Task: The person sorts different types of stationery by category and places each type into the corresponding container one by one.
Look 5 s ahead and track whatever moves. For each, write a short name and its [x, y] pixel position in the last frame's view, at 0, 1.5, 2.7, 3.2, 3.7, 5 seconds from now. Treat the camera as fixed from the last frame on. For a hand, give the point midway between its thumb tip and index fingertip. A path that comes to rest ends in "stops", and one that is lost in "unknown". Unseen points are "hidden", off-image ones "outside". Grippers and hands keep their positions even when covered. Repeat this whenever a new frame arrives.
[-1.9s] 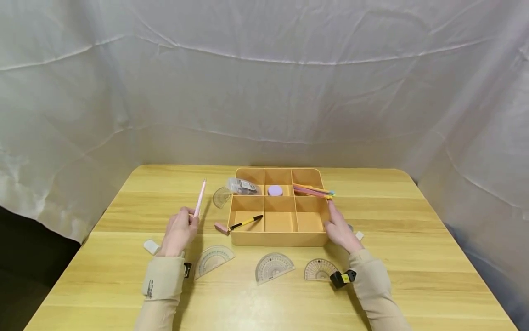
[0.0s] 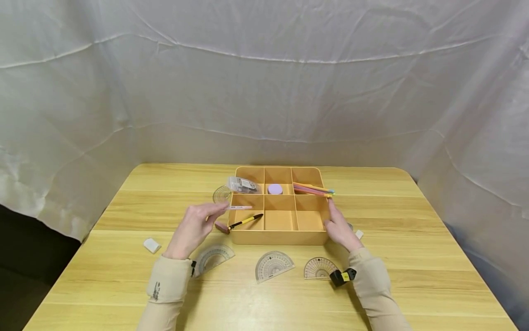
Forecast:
pink pen: [234, 208] [242, 217] stops
left hand: [227, 210] [233, 221] [259, 235] [281, 268] [276, 276] [272, 275]

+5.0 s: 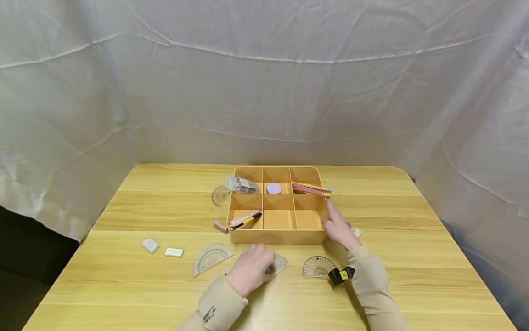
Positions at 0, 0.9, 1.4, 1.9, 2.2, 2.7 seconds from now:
clear gray plastic protractor: [277, 264] [277, 267] [276, 268] [277, 266] [282, 263] [286, 216]
left hand: [271, 274] [269, 266] [267, 272] [273, 272] [274, 267] [282, 223]

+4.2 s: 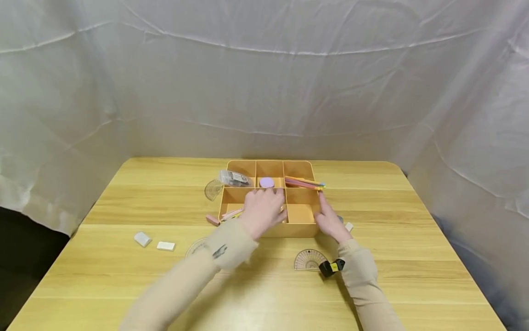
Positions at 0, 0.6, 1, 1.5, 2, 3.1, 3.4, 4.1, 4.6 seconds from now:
clear protractor with dark markings: [310, 260] [313, 259] [293, 255] [284, 256] [276, 258] [281, 257] [279, 259] [279, 259] [278, 255]
left hand: [283, 207] [305, 267] [287, 267] [282, 266] [268, 269] [273, 263] [275, 262] [270, 265] [270, 262]

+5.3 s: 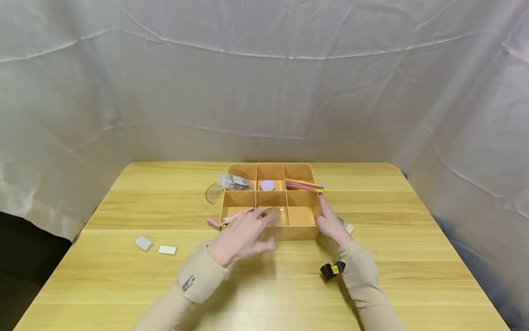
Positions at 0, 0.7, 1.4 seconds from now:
clear protractor with dark markings: [268, 227] [278, 204] [277, 213]
left hand: [278, 227] [280, 201] [276, 212]

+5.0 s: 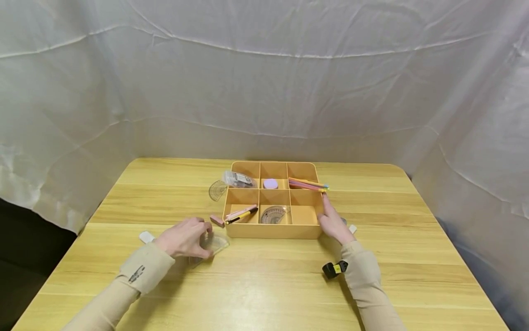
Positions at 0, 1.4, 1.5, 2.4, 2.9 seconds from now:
clear protractor with faint markings: [212, 246] [240, 216] [245, 210] [278, 199] [279, 201]
left hand: [213, 245] [243, 216] [248, 211] [278, 200] [279, 200]

